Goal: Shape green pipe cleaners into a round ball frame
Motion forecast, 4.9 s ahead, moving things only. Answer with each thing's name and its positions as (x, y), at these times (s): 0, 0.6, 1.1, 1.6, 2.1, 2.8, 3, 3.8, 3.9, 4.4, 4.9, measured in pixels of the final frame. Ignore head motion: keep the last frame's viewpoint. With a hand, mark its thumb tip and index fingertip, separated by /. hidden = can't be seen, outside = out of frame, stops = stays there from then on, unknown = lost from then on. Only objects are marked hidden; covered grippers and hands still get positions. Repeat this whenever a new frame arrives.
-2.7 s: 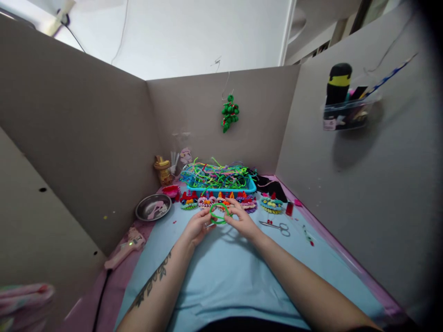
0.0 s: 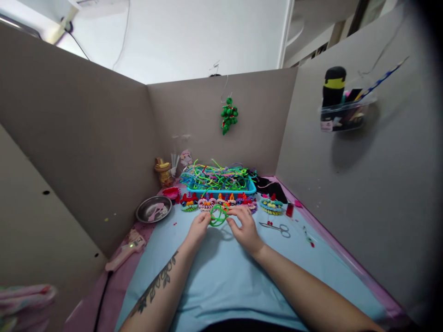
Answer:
green pipe cleaner ball frame: (219, 216) (224, 221) (224, 225) (225, 226) (227, 227) (226, 227) (226, 228) (228, 233) stops
left hand: (212, 213)/(213, 220) (219, 221)/(222, 227) (220, 223)/(224, 229) (220, 224)/(222, 233) (220, 224)/(224, 232) (220, 223)/(226, 226) (220, 224)/(224, 232) (221, 228)/(224, 236) stops
right hand: (230, 218)/(227, 216) (230, 215)/(229, 213) (227, 218)/(223, 216) (227, 219)/(224, 216) (228, 220)/(224, 217) (227, 219)/(224, 218) (227, 221)/(224, 219) (230, 225)/(225, 223) (230, 225)/(226, 223) stops

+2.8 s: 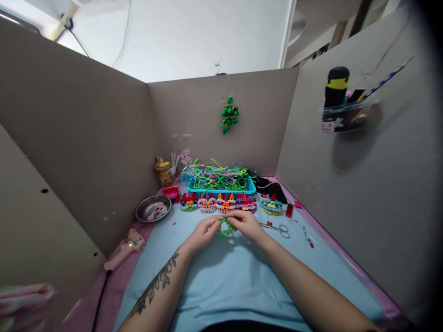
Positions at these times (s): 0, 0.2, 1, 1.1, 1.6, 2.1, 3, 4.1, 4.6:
left hand: (220, 223)/(226, 226) (220, 224)/(224, 232) (221, 227)/(224, 236) (221, 228)/(225, 235) (221, 228)/(225, 235) (222, 228)/(224, 237) (220, 225)/(222, 234) (220, 220)/(220, 224) (220, 220)/(220, 225)

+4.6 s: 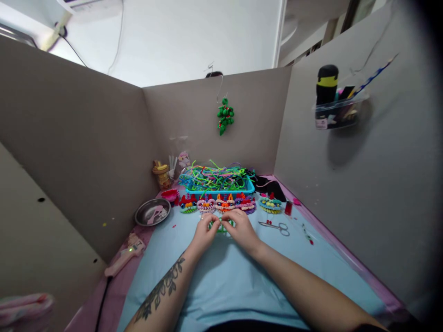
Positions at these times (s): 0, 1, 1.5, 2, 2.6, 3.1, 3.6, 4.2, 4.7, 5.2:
left hand: (219, 221)/(219, 226) (207, 212)/(213, 211) (217, 222)/(218, 229) (217, 223)/(219, 222) (215, 223)/(214, 226) (209, 215)/(212, 211) (218, 219)/(218, 218) (219, 221)/(217, 211) (219, 220)/(213, 215) (220, 224)/(213, 219)
right hand: (223, 221)/(221, 220) (228, 221)/(231, 223) (229, 227)/(231, 228) (229, 227)/(230, 226) (230, 225)/(228, 224) (228, 218)/(224, 215) (221, 222)/(223, 223) (225, 221)/(225, 224) (223, 224)/(222, 224) (223, 223)/(219, 223)

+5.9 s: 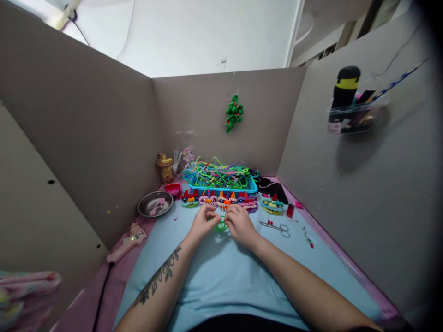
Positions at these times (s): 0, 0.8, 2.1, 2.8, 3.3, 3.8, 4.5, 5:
green pipe cleaner ball frame: (222, 225) (221, 221) (219, 226) (210, 216) (219, 225) (222, 224) (206, 213) (205, 212)
left hand: (221, 217)/(215, 212) (219, 217)/(219, 209) (220, 215)/(219, 221) (205, 208)/(202, 211) (220, 215)/(217, 221) (223, 215)/(221, 221) (202, 206)/(200, 210) (199, 205)/(200, 207)
right hand: (229, 221)/(225, 222) (228, 215)/(227, 220) (226, 223)/(223, 226) (229, 216)/(227, 217) (223, 218)/(225, 222) (229, 218)/(230, 222) (230, 212)/(226, 211) (228, 216)/(224, 214)

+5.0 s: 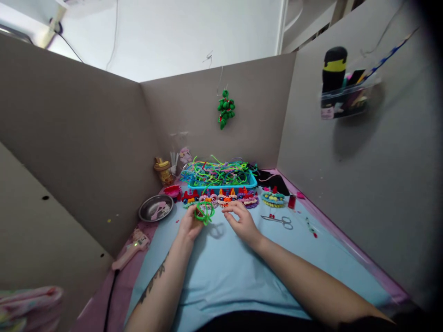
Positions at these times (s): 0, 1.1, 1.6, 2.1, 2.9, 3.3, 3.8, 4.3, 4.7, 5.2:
green pipe cleaner ball frame: (204, 212) (217, 225) (219, 228) (219, 222) (220, 224) (220, 225) (225, 227) (218, 227) (219, 227) (223, 230)
left hand: (198, 206)/(199, 208) (223, 223)/(222, 227) (224, 224)/(223, 227) (223, 226)/(224, 227) (225, 227)/(226, 228) (224, 225)/(223, 227) (224, 224)/(223, 228) (224, 223)/(222, 225) (224, 222)/(224, 226) (224, 222)/(226, 225)
right hand: (227, 214)/(222, 213) (222, 223)/(223, 225) (224, 222)/(226, 225) (225, 220)/(225, 222) (225, 222)/(224, 221) (226, 221)/(222, 221) (226, 217)/(223, 221) (224, 222)/(220, 221) stops

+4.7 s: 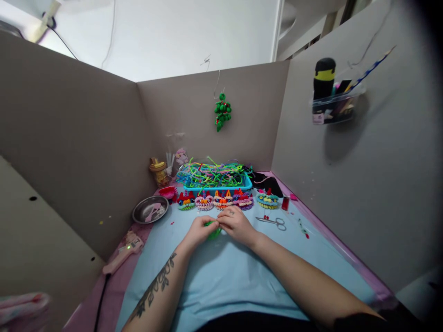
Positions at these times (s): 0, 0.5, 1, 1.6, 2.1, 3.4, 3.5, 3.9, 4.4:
green pipe cleaner ball frame: (214, 229) (218, 231) (215, 228) (215, 228) (216, 226) (218, 218) (218, 219) (219, 219) (212, 219)
left hand: (219, 224)/(219, 227) (219, 223)/(221, 227) (221, 228)/(221, 227) (222, 229)/(220, 228) (221, 231)/(223, 227) (210, 216)/(213, 210) (211, 215)/(213, 215) (214, 218)/(215, 216) (204, 212)/(206, 214)
right hand: (220, 224)/(216, 224) (221, 223)/(216, 223) (222, 221)/(216, 221) (221, 222)/(218, 223) (220, 222)/(219, 221) (225, 209)/(222, 211) (226, 206)/(225, 207) (220, 219)/(220, 220) (223, 212)/(220, 216)

